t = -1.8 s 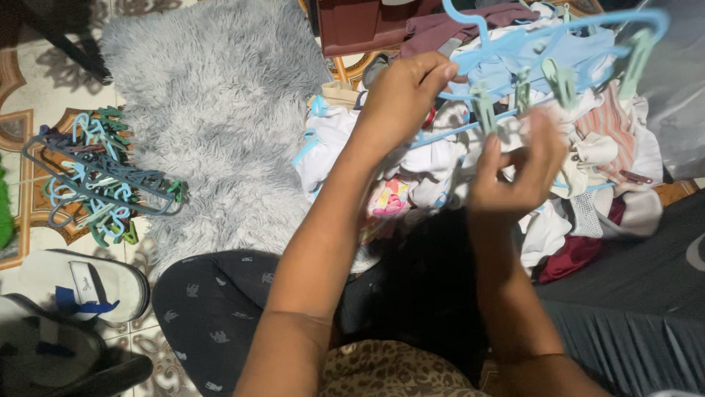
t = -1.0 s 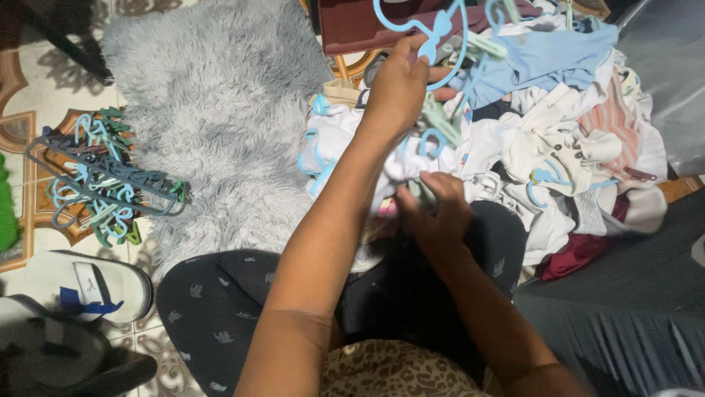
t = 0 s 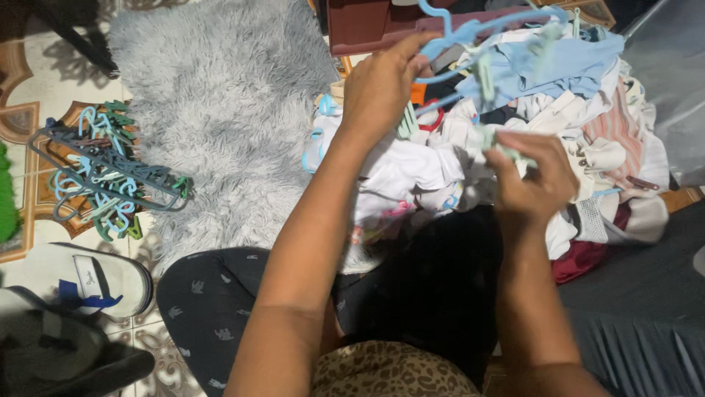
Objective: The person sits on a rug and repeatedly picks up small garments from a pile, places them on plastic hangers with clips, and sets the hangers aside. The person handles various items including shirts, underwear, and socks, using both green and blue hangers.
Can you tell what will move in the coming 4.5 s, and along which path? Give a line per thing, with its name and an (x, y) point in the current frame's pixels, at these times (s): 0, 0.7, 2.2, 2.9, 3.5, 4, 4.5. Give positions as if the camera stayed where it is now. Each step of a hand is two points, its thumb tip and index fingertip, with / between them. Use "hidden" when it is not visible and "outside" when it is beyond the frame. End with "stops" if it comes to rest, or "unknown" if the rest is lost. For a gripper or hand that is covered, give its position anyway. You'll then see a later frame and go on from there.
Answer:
light blue hanger with green clips: (474, 57) (479, 75) (80, 147) (76, 169) stops
cream baby garment: (573, 138) (573, 138) (573, 138) (573, 138) (573, 138) (573, 138) (576, 154)
white garment with blue trim: (325, 138) (325, 138) (325, 138) (325, 138) (383, 92) (341, 101) (341, 101)
small white cloth: (408, 174) (408, 174) (408, 174) (408, 174) (417, 138) hidden hidden
left hand: (427, 58)/(437, 31) (443, 73)/(454, 48) (161, 145)/(119, 155) (262, 153)/(234, 130) (404, 138)/(367, 109) (462, 163)/(435, 112) (454, 186)/(445, 124)
right hand: (487, 150)/(503, 144) (476, 138)/(526, 103) (229, 194)/(224, 182) (327, 168)/(319, 142) (411, 163)/(422, 145) (508, 173)/(556, 152) (548, 153)/(551, 141)

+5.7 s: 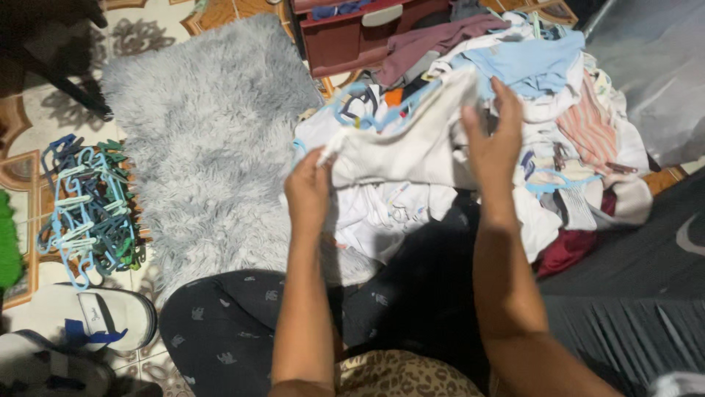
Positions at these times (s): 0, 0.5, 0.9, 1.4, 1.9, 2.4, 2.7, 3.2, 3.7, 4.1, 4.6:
plain light blue hanger: (380, 110) (371, 145) (383, 146) (380, 139) (381, 123) (374, 86) (417, 106) (384, 78) (122, 172) (83, 209) (83, 209)
cream baby garment: (413, 143) (396, 174) (402, 177) (403, 167) (408, 169) (387, 182) (389, 179) (353, 173) stops
left hand: (330, 160)/(334, 145) (364, 174)/(340, 139) (372, 161)/(348, 146) (379, 152)/(367, 147) (373, 141)/(364, 138) (365, 112)/(360, 115) (389, 146)/(357, 109) (327, 154)/(318, 126) (132, 230)/(133, 218) (101, 219)/(71, 222) (418, 165)/(391, 127)
right hand: (460, 108)/(489, 79) (424, 143)/(423, 130) (440, 141)/(448, 127) (428, 134)/(448, 100) (444, 142)/(438, 137) (405, 161)/(411, 131) (413, 140)/(402, 139) (388, 109)/(378, 96) (198, 241)/(192, 223) (239, 206)/(233, 191) (438, 126)/(448, 105)

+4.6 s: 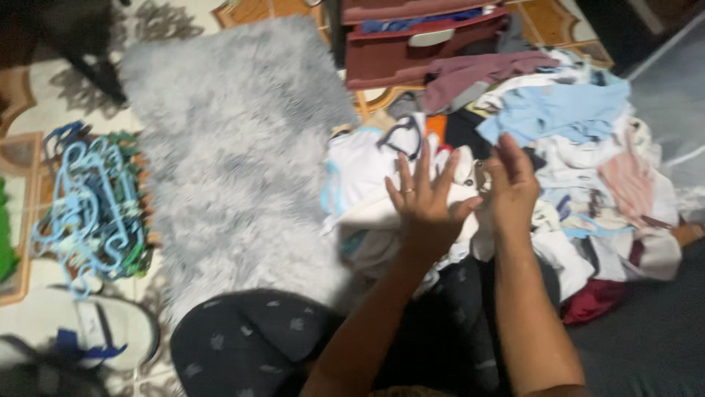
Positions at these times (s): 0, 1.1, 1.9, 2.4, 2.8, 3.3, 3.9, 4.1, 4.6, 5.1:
light blue garment: (556, 110) (453, 186) (383, 208) (362, 222) (428, 218) (422, 209) (384, 259) (383, 266) (349, 269) (383, 265)
light blue hanger with green clips: hidden (596, 86) (483, 138) (478, 141) (472, 129) (418, 134) (434, 141) (435, 143) (437, 136) (440, 154)
mauve garment: (479, 75) (479, 75) (479, 75) (479, 75) (436, 75) (386, 96) (405, 93) (396, 98) (393, 105) (400, 96)
left hand: (474, 202)/(451, 160) (452, 196)/(451, 177) (453, 196)/(426, 167) (452, 218)/(450, 209) (445, 185)/(440, 163) (457, 179)/(451, 164) (417, 199)/(425, 177) (443, 201)/(436, 180) (448, 204)/(439, 191) (449, 224)/(445, 199)
right hand: (492, 160)/(504, 139) (544, 191)/(521, 194) (473, 205)/(464, 203) (444, 185)/(456, 171) (545, 191)/(520, 177) (487, 198)/(485, 177) (500, 157)/(505, 130) (471, 160)/(474, 140) (439, 181)/(455, 156) (448, 178)/(462, 148)

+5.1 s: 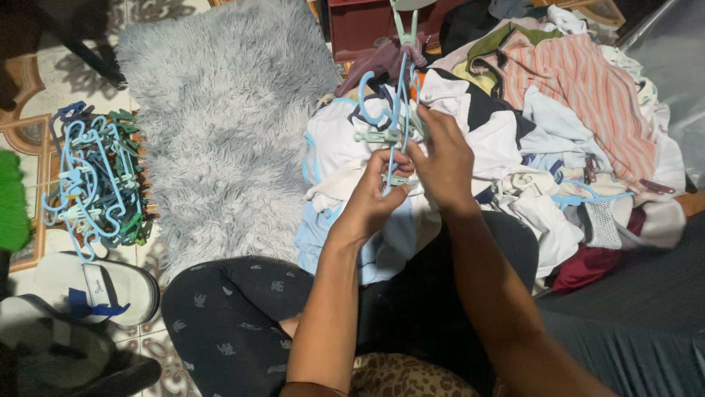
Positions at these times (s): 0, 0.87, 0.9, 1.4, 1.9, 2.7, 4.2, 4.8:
light blue garment: (369, 237) (364, 234) (364, 234) (359, 239) (359, 235) (358, 235) (327, 241) (351, 231)
light blue hanger with green clips: (397, 116) (392, 109) (394, 109) (399, 119) (399, 123) (411, 119) (415, 120) (394, 108)
mauve garment: (380, 64) (384, 59) (384, 59) (381, 72) (383, 73) (395, 67) (382, 73) (378, 70)
left hand: (410, 187)/(406, 162) (394, 160)/(400, 160) (397, 161)/(403, 162) (399, 169)/(410, 171) (396, 170)/(407, 171) (400, 174)/(410, 173) (412, 179)/(410, 177) (391, 157)/(399, 152)
right hand: (413, 142)/(423, 109) (431, 129)/(437, 109) (427, 134)/(433, 109) (425, 129)/(424, 117) (452, 126)/(453, 108) (467, 120)/(474, 107) (437, 108)/(456, 97) (415, 140)/(415, 124)

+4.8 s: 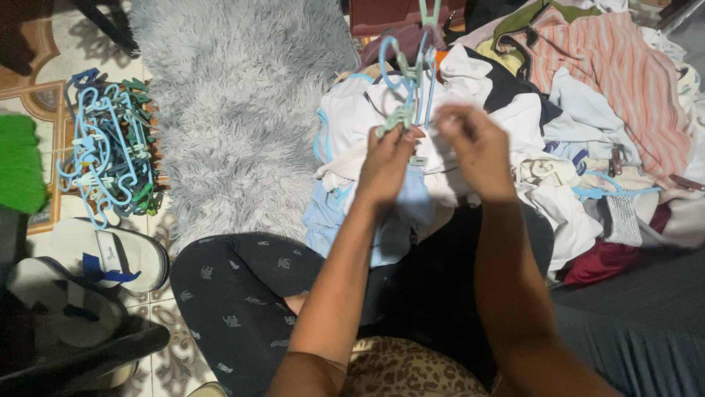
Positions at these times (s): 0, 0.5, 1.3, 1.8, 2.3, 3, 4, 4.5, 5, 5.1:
light blue hanger with green clips: (416, 88) (403, 97) (400, 99) (401, 101) (399, 105) (396, 142) (388, 137) (306, 94) (89, 129) (82, 131)
mauve garment: (402, 46) (392, 51) (398, 43) (399, 49) (395, 48) (434, 76) (424, 55) stops
left hand: (409, 140)/(418, 135) (398, 172)/(400, 128) (392, 164)/(399, 136) (373, 164)/(385, 144) (377, 165)/(383, 148) (354, 181)/(348, 156) (353, 156)/(348, 138) (275, 126)/(267, 125) (103, 155)/(103, 148) (89, 153)/(95, 148)
right hand: (437, 124)/(437, 106) (405, 182)/(395, 162) (408, 151)/(413, 143) (436, 129)/(440, 116) (429, 141)/(432, 103) (493, 117)/(492, 87) (473, 121)/(482, 109) (373, 126)/(403, 83) (225, 246)/(214, 222) (227, 248)/(214, 225)

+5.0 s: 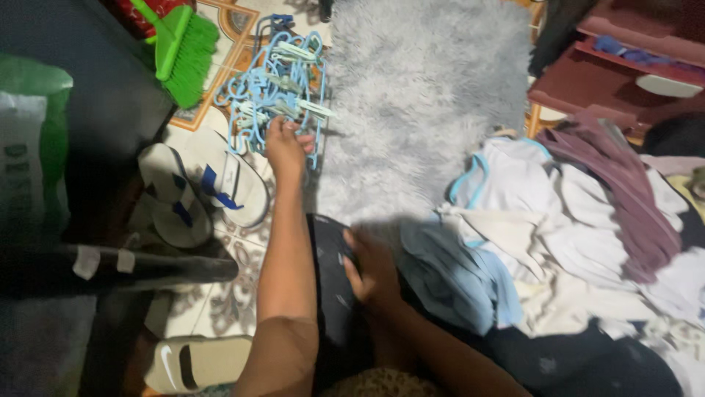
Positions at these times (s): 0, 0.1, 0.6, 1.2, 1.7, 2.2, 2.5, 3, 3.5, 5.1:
cream baby garment: (507, 237) (507, 237) (507, 237) (507, 237) (595, 241) (628, 283) (618, 260) hidden hidden hidden
light blue garment: (457, 276) (457, 276) (457, 276) (478, 294) (535, 217) (532, 197) (529, 187) (645, 232) (587, 203) (587, 203)
light blue hanger with green clips: (292, 99) (280, 95) (264, 91) (277, 119) stops
white garment with blue trim: (512, 179) (512, 179) (512, 179) (512, 179) (607, 135) (646, 197) (651, 183) outside stops
beige bra: hidden hidden hidden hidden hidden (540, 158) (540, 158) (540, 158) (540, 158) outside
small white shirt: hidden hidden hidden outside outside outside outside outside (488, 179) (536, 214)
white plastic hanger: hidden hidden hidden hidden outside (704, 364) (670, 312) (615, 225) (553, 128) (641, 169)
left hand: (289, 125)/(291, 118) (275, 114)/(280, 112) (262, 112)/(230, 110) (472, 284)/(485, 250) (629, 192)/(611, 151) (586, 250)/(543, 192) (563, 239)/(526, 218) (639, 297)/(613, 226) (467, 205)/(463, 193) (514, 234)/(510, 212)
right hand: (350, 260)/(354, 235) (350, 262)/(352, 236) (363, 252)/(363, 230) (584, 267)/(660, 235) (677, 252)/outside outside outside outside (537, 193)/(536, 198) outside

